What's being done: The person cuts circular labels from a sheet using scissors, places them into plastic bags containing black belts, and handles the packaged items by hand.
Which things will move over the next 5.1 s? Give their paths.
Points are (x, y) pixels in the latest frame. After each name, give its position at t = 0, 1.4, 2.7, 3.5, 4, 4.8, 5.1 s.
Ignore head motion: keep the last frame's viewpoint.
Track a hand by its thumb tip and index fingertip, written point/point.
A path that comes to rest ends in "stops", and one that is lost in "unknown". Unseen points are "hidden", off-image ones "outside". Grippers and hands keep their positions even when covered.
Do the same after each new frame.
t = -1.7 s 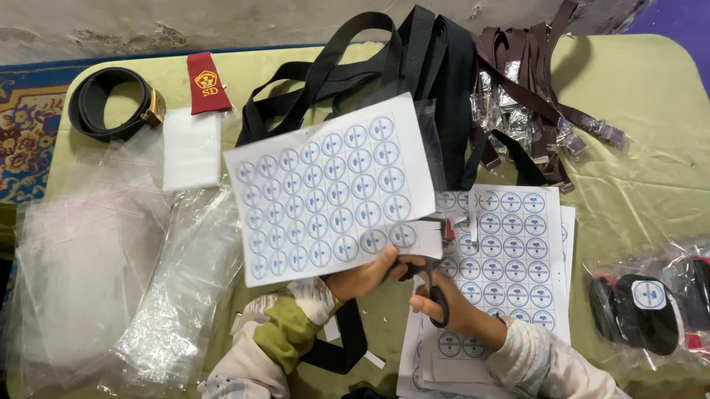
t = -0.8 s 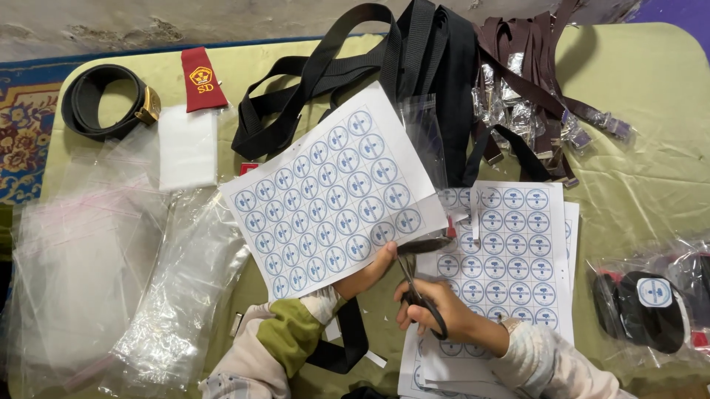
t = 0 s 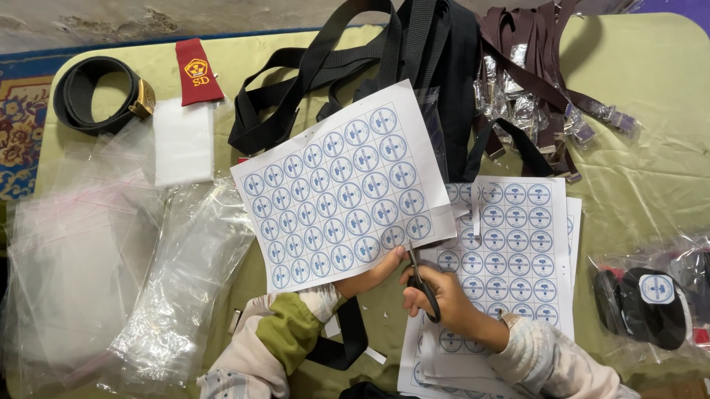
white sheet of blue circular labels: (342, 191) (342, 188) (357, 195) (355, 194) stops
left hand: (400, 249)/(393, 230) (400, 247)/(396, 227) (413, 268)/(414, 268) (415, 269)/(411, 299) (411, 263)/(400, 281) (409, 260)/(404, 287) (410, 262)/(397, 277)

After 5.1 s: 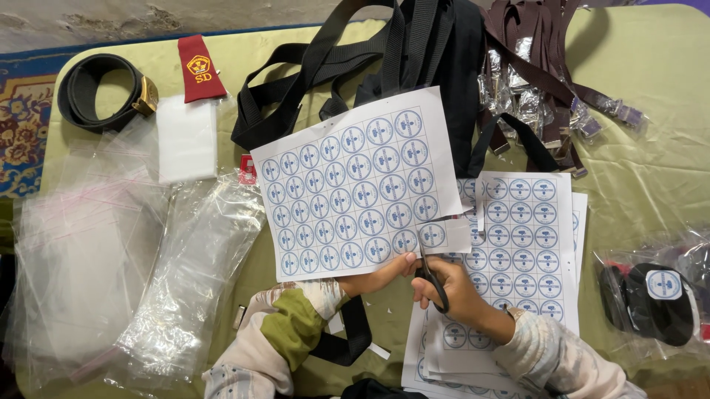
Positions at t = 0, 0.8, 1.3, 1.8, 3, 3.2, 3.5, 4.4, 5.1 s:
black-handled scissors: (427, 270) (427, 268) (427, 268) (427, 267) (429, 270) (430, 274) (426, 288) (420, 291) (410, 309)
left hand: (414, 256)/(401, 272) (421, 253)/(409, 271) (419, 255)/(407, 270) (421, 256)/(409, 272) (418, 256)/(405, 265) (423, 259)/(409, 263) (433, 264)/(421, 259) (424, 290)/(413, 283) (412, 339)/(413, 303)
right hand: (413, 281)/(410, 276) (414, 279)/(412, 283) (412, 278)/(412, 282) (413, 278)/(412, 280) (415, 278)/(413, 276) (414, 280)/(416, 281) (405, 293)/(413, 290) (409, 297)/(405, 287) (403, 327)/(407, 311)

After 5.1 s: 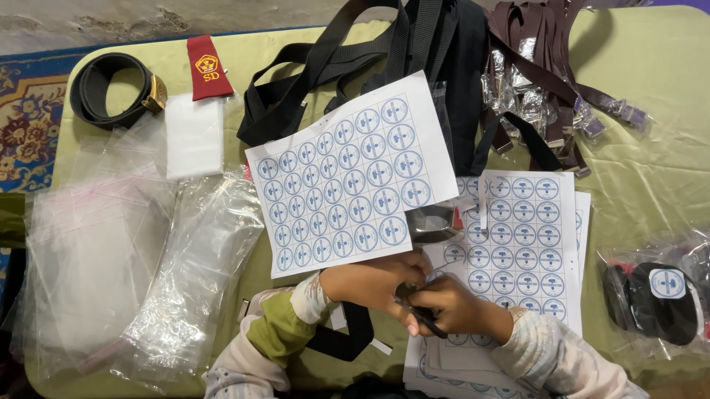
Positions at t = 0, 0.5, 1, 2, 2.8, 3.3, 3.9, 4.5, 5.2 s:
white sheet of blue circular labels: (347, 178) (339, 176) (329, 203) stops
black-handled scissors: (413, 307) (421, 304) (417, 328) (439, 341) (433, 280) (431, 277) stops
small cut-out blue label: hidden hidden hidden (430, 245) (419, 236) (414, 233) stops
left hand: (415, 335)/(416, 301) (420, 315)/(428, 293) (427, 282)/(446, 271) (423, 250)/(423, 248) (410, 232)/(403, 246) (408, 230)/(396, 245) (405, 230)/(408, 229) stops
right hand: (406, 324)/(410, 309) (409, 313)/(410, 300) (402, 333)/(407, 320) (419, 342)/(422, 327) (416, 289)/(413, 278) (413, 286)/(413, 278) (416, 282)/(412, 276) stops

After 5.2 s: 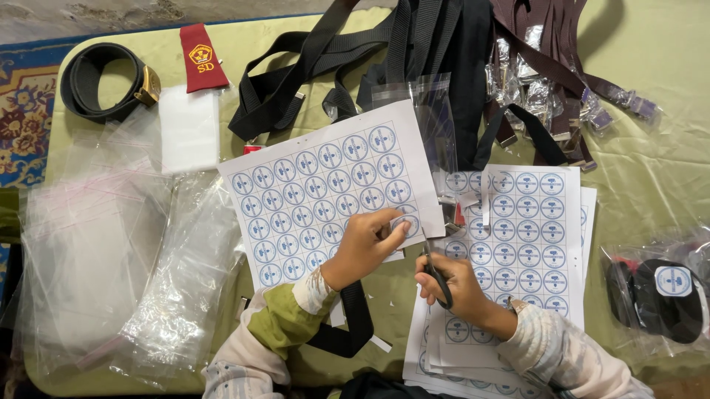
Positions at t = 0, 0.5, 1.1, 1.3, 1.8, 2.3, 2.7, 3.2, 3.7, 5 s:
small cut-out blue label: (413, 225) (412, 227) (421, 244) (421, 244) (420, 242) (418, 241) (417, 241) (416, 241) (416, 241) (421, 256)
left hand: (405, 224)/(407, 221) (405, 225)/(407, 225) (417, 241)/(413, 242) (416, 240)/(413, 242) (415, 238)/(412, 240) (416, 237)/(412, 239) (416, 236)/(412, 238) (413, 235)/(411, 239) (414, 235)/(412, 239) (419, 245)/(412, 256)

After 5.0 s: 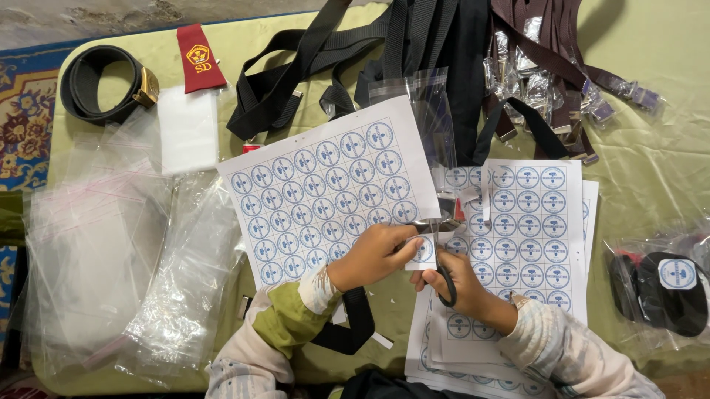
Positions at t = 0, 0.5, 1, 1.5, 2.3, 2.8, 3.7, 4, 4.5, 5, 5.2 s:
small cut-out blue label: (420, 252) (418, 251) (415, 255) (413, 222) (416, 232) (415, 232) (414, 229) stops
left hand: (419, 240)/(412, 252) (420, 237)/(419, 244) (413, 248)/(416, 243) (408, 220)/(409, 242) (417, 237)/(401, 255) stops

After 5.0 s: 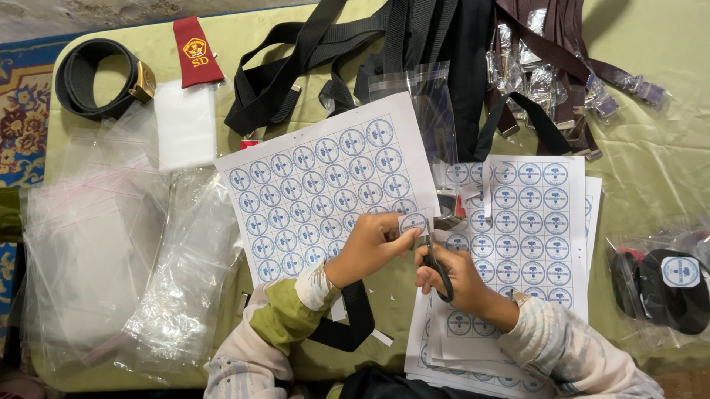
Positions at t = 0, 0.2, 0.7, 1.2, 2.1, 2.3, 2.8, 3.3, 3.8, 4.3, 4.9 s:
small cut-out blue label: (414, 224) (413, 224) (414, 224) (415, 226) (422, 239) (422, 238) stops
left hand: (414, 231)/(401, 246) (416, 229)/(402, 245) (414, 228)/(406, 245) (415, 229)/(410, 246) (432, 247)/(418, 262) (429, 246)/(416, 260) (426, 243)/(412, 259) (425, 242)/(413, 257) (419, 234)/(410, 252) (417, 232)/(412, 250) (422, 239)/(411, 257)

